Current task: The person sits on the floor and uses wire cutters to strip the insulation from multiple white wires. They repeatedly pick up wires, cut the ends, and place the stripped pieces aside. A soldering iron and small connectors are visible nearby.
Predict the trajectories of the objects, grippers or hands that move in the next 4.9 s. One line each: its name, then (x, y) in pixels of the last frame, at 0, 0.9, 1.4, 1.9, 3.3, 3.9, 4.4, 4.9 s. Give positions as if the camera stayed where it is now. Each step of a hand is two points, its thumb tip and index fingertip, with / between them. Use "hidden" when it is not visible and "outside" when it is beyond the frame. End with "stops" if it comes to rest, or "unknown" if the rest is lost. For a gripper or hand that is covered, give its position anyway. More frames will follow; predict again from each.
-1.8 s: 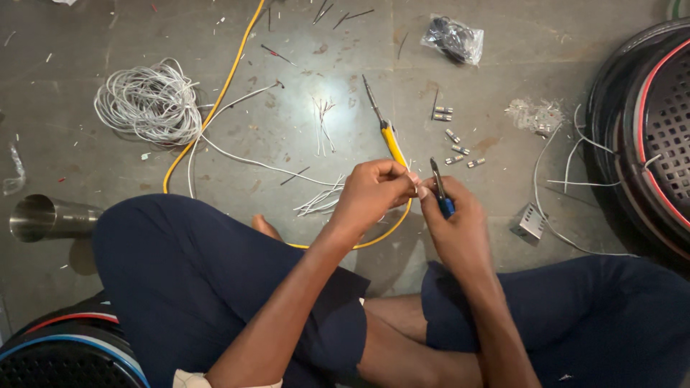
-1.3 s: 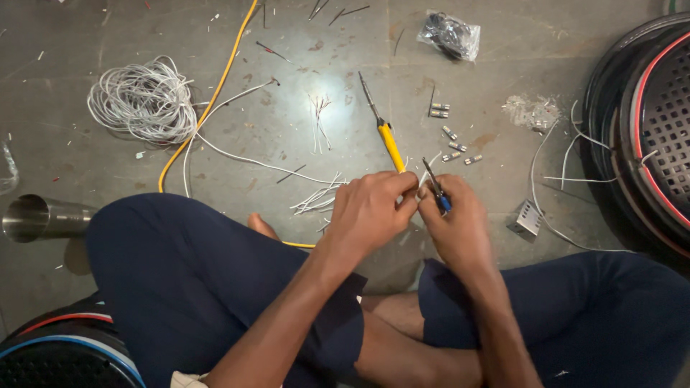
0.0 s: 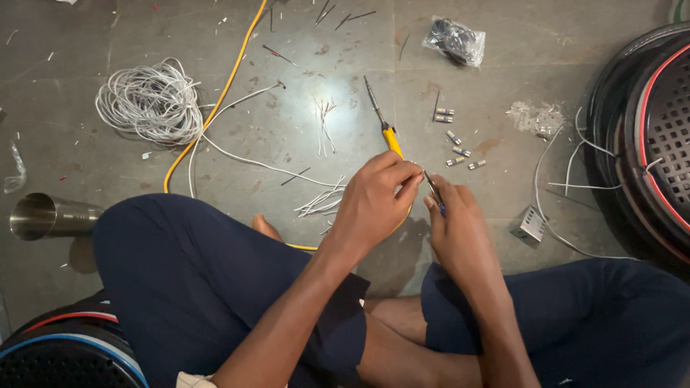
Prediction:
blue-handled wire cutters: (437, 197) (432, 198) (459, 192) (466, 191) (426, 200) (427, 200) (437, 200) (494, 191)
short white wire: (408, 176) (405, 180) (390, 176) (406, 185) (399, 172) (398, 173) (399, 177) (384, 186)
left hand: (418, 178)/(418, 173) (417, 181)/(413, 180) (412, 168)/(408, 168) (425, 180)/(424, 178) (418, 166)/(412, 163) (421, 169)/(414, 169) (429, 187)/(418, 174) (391, 187)/(367, 200)
right hand: (430, 201)/(435, 176) (426, 203)/(435, 196) (440, 189)/(432, 195) (447, 183)/(449, 187) (417, 200)/(414, 192) (420, 202)/(416, 192) (424, 200)/(422, 206) (484, 181)/(474, 187)

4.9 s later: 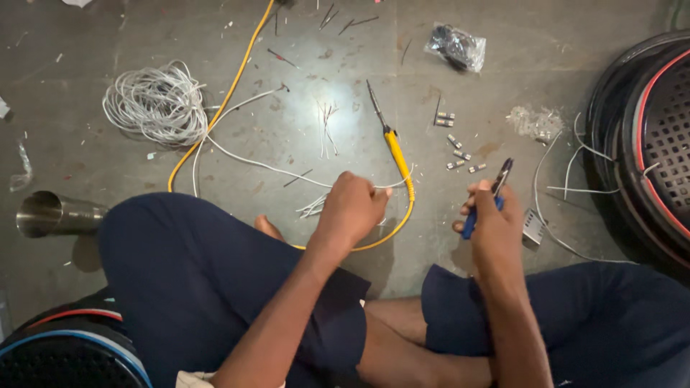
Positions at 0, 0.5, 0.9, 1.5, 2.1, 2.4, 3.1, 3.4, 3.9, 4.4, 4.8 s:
blue-handled wire cutters: (493, 194) (471, 193) (468, 192) (446, 196) (447, 196) (445, 195) (426, 201) (426, 201) (429, 199) (454, 192) (454, 193)
short white wire: hidden hidden hidden (339, 134) (415, 148) (408, 150) (406, 149) (405, 148) (405, 149) (416, 151) (440, 159)
left hand: (392, 189)/(367, 202) (322, 137)/(303, 137) (318, 146)/(302, 148) (334, 152)/(338, 154) (420, 168)/(417, 172) (416, 168)/(420, 172) (412, 157)/(414, 164) (410, 160)/(414, 166) (407, 157)/(413, 166) (424, 175)/(423, 181) (431, 189)/(427, 184)
right hand: (483, 184)/(474, 190) (456, 187)/(448, 191) (453, 186)/(444, 192) (428, 193)/(423, 196) (427, 189)/(427, 193) (426, 192)/(418, 196) (418, 203)/(421, 184) (418, 202)/(421, 191) (418, 202)/(428, 211) (431, 188)/(431, 192) (436, 190)/(437, 192)

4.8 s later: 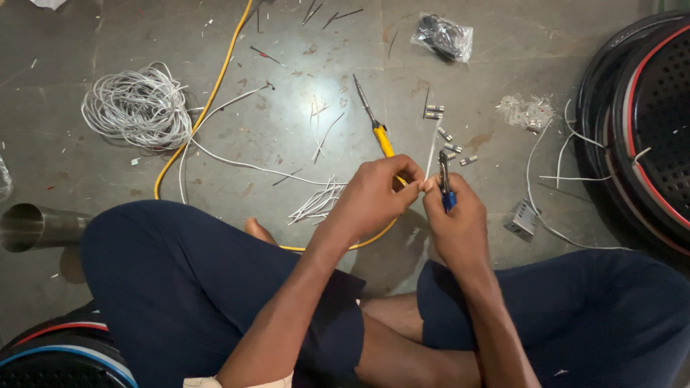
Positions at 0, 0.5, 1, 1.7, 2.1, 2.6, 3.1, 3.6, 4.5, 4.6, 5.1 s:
blue-handled wire cutters: (446, 188) (448, 190) (456, 185) (429, 193) (429, 193) (463, 186) (445, 190) (430, 190) (457, 186) (457, 187) (447, 191)
short white wire: (431, 154) (418, 178) (411, 176) (401, 175) (401, 175) (390, 163) (388, 167) (393, 170) (379, 159) (380, 163) (362, 185)
left hand: (423, 185)/(418, 179) (417, 181)/(414, 158) (426, 178)/(419, 176) (419, 166)/(416, 169) (421, 165)/(417, 167) (417, 164)/(401, 167) (413, 161)/(411, 157) (415, 165)/(411, 159) (404, 157)/(392, 159) (403, 158)/(394, 161) (345, 164)/(344, 167)
right hand: (428, 185)/(430, 187) (428, 190)/(428, 192) (435, 180)/(438, 192) (423, 197)/(416, 190) (420, 196)/(419, 192) (446, 183)/(436, 193) (434, 188)/(442, 165) (424, 193)/(431, 170) (444, 183)/(434, 190) (441, 184)/(433, 189) (429, 190)/(423, 192)

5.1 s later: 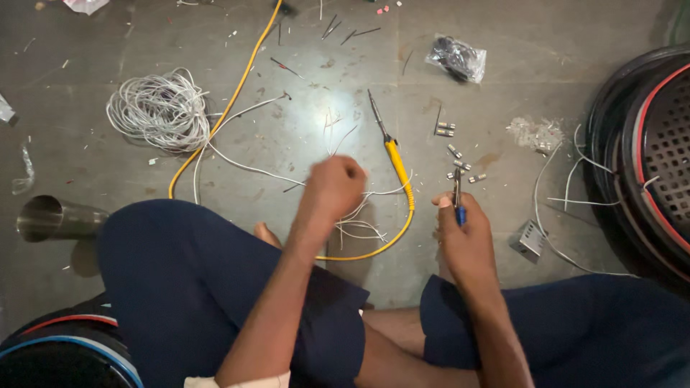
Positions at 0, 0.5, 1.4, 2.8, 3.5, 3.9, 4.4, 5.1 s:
blue-handled wire cutters: (458, 204) (457, 203) (438, 207) (459, 200) (455, 205) (474, 200) (452, 201) (444, 202)
short white wire: (341, 143) (328, 154) (403, 147) (426, 160) (456, 171) (434, 180) (425, 175) (418, 187)
left hand: (358, 172)/(357, 175) (342, 159)/(341, 159) (410, 167)/(415, 170) (434, 193)/(430, 191) (433, 199)/(424, 195) (431, 188)/(428, 170) (429, 180)/(428, 177) (430, 186)/(429, 181)
right hand: (441, 202)/(434, 203) (440, 199)/(435, 201) (424, 208)/(424, 209) (440, 194)/(440, 196) (437, 202)/(442, 203) (455, 202)/(447, 206) (444, 201)/(447, 189) (440, 204)/(447, 192)

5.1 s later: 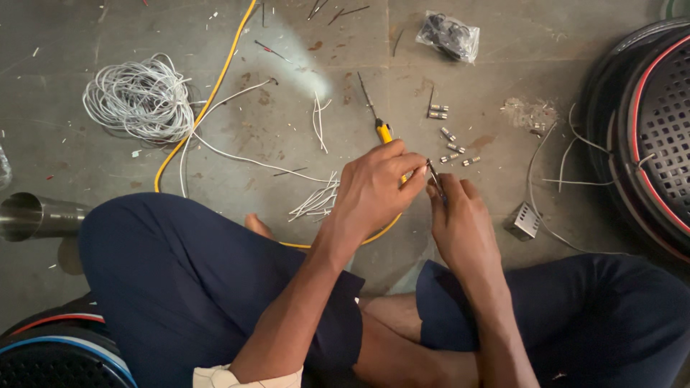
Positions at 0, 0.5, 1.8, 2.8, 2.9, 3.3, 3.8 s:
blue-handled wire cutters: (438, 188) (444, 190) (432, 192) (440, 189) (439, 192) (455, 184) (450, 186)
short white wire: (412, 172) (414, 169) (407, 160) (405, 164) (403, 167) (403, 158) (384, 175)
left hand: (423, 171)/(422, 165) (431, 177)/(427, 174) (422, 158)/(418, 154) (427, 166)/(421, 164) (423, 170)/(413, 168) (419, 154)/(415, 155) (386, 181)/(377, 176)
right hand: (433, 189)/(440, 176) (426, 189)/(429, 185) (419, 194)/(416, 193) (430, 192)/(428, 195) (422, 192)/(419, 196) (438, 183)/(431, 184) (433, 185)/(429, 185)

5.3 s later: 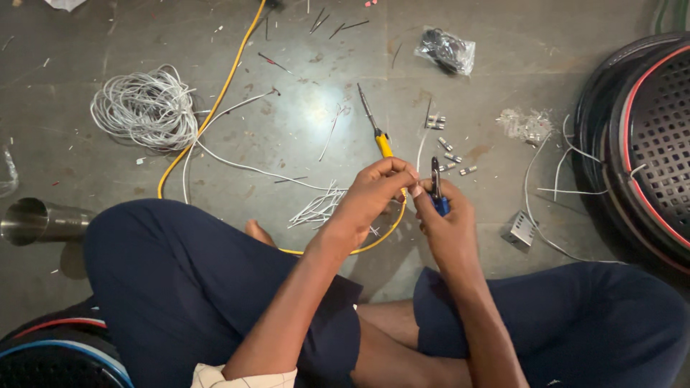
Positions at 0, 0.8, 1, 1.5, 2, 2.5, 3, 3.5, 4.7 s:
blue-handled wire cutters: (438, 194) (422, 200) (423, 199) (424, 200) (424, 201) (450, 194) (454, 193) (457, 195) (434, 199)
short white wire: (419, 157) (384, 135) (385, 134) (390, 135) (389, 134) (402, 145) (431, 150) (427, 178) (407, 177)
left hand: (412, 175)/(415, 177) (399, 157)/(405, 167) (400, 158)/(407, 166) (402, 160)/(407, 167) (402, 160)/(408, 165) (415, 171)/(418, 175) (428, 189)/(426, 186) (416, 182)/(413, 166) (426, 174)/(421, 174)
right hand: (415, 190)/(415, 194) (412, 204)/(421, 187) (414, 203)/(422, 183) (413, 203)/(420, 187) (415, 205)/(422, 186) (428, 185)/(428, 185) (434, 184)/(434, 189) (440, 192)/(440, 196) (425, 199)/(427, 202)

